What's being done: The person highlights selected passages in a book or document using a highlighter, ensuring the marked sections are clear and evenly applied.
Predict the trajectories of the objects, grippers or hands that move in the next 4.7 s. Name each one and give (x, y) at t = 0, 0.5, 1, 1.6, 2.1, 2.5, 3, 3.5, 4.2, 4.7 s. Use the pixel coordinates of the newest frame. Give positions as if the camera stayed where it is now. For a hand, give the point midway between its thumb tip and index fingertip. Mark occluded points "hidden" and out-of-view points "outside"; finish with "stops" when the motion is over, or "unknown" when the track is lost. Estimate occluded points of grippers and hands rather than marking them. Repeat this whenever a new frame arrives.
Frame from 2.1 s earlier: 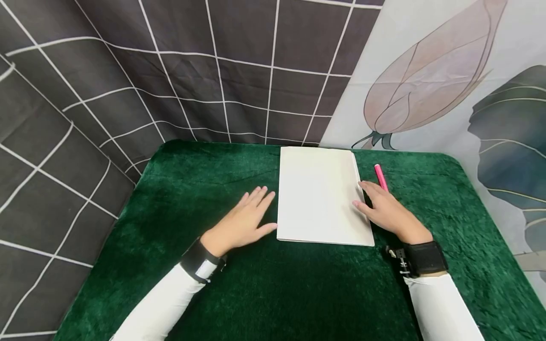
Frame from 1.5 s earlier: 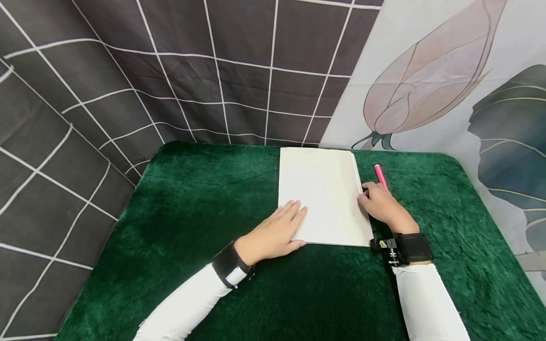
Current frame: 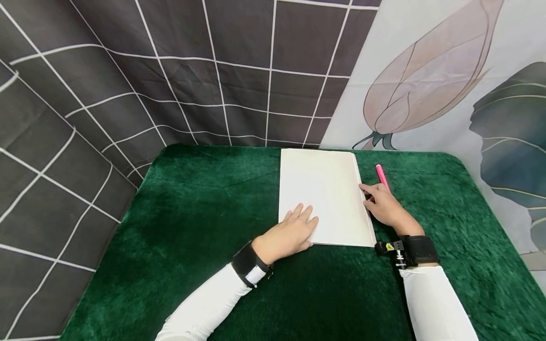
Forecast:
cream folder with clipped document: (323, 197) (323, 196) (322, 191) (322, 185) (317, 188) (308, 193) (303, 193) (290, 193) (285, 194) (284, 196)
left hand: (319, 232) (322, 231) (319, 221) (314, 200) (315, 189) (292, 175) (259, 171) (225, 175) (204, 182) (199, 195)

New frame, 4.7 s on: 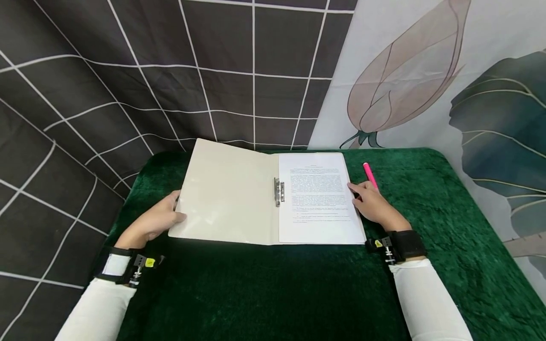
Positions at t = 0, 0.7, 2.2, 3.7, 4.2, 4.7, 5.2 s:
pink highlighter: (371, 177) (371, 177) (371, 177) (373, 180) (370, 175) (355, 176) (346, 172)
translucent highlighter cap: hidden hidden hidden (379, 197) (373, 195) (356, 198) (340, 197)
left hand: (188, 202) (193, 209) (234, 211) (234, 211) (235, 210) (236, 209) (257, 186)
right hand: (356, 190) (355, 191) (356, 190) (375, 174) (370, 173) (358, 171) (348, 169)

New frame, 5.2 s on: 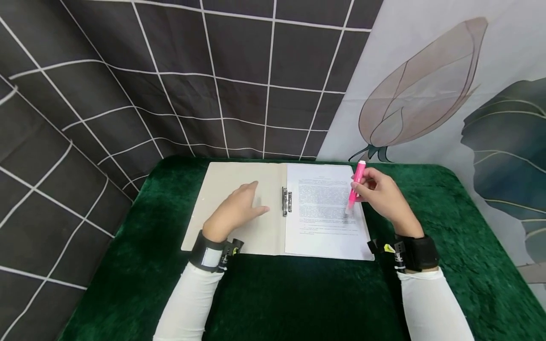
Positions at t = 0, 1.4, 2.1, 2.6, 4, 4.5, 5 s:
pink highlighter: (356, 185) (334, 186) (340, 194) (341, 196) hidden (397, 182) hidden
translucent highlighter cap: (349, 209) (298, 195) hidden hidden hidden hidden hidden
left hand: (266, 195) (318, 194) (319, 201) (317, 207) unknown

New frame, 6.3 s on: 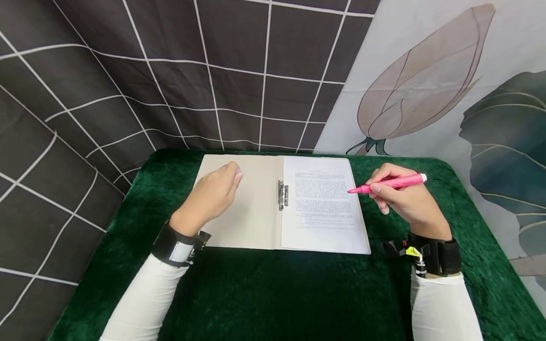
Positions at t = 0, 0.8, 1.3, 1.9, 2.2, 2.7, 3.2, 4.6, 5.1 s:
pink highlighter: (388, 185) (385, 185) (384, 185) (391, 184) (388, 183) (384, 179) (380, 172) (351, 159) (347, 158)
left hand: (242, 176) (203, 166) (196, 163) (194, 169) (192, 173) (192, 174) (191, 171) (276, 193) (291, 205)
right hand: (375, 188) (373, 189) (373, 189) (378, 187) (376, 187) (373, 181) (370, 173) (341, 162) (338, 159)

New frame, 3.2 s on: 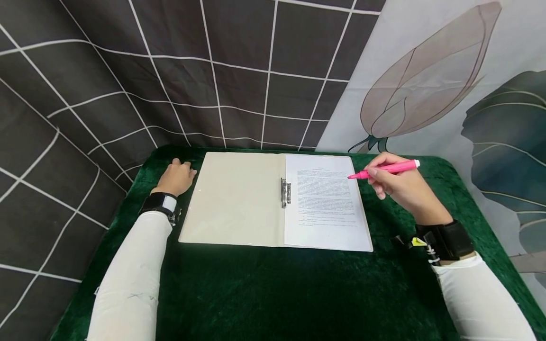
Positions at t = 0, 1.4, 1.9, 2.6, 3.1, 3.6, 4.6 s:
pink highlighter: (385, 170) (354, 158) (350, 156) (334, 160) (327, 161) (322, 161) (318, 162)
left hand: (193, 168) (279, 191) (294, 203) (297, 207) stops
right hand: (374, 172) (344, 160) (341, 157) (327, 162) (321, 162) (316, 162) (312, 165)

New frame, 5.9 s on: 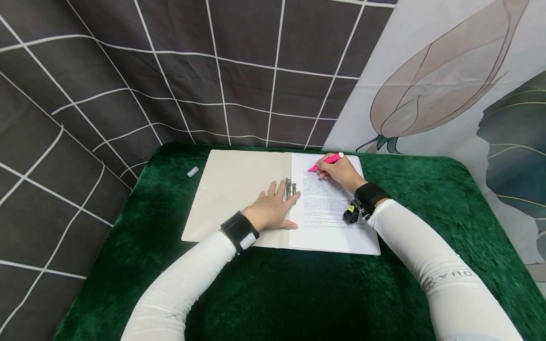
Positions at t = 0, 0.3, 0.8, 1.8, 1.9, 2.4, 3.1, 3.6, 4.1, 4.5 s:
pink highlighter: (326, 162) (328, 162) (329, 163) (331, 163) (332, 163) (333, 162) (335, 163) stops
right hand: (321, 164) (323, 165) (324, 165) (327, 165) (327, 165) (328, 165) (330, 165) stops

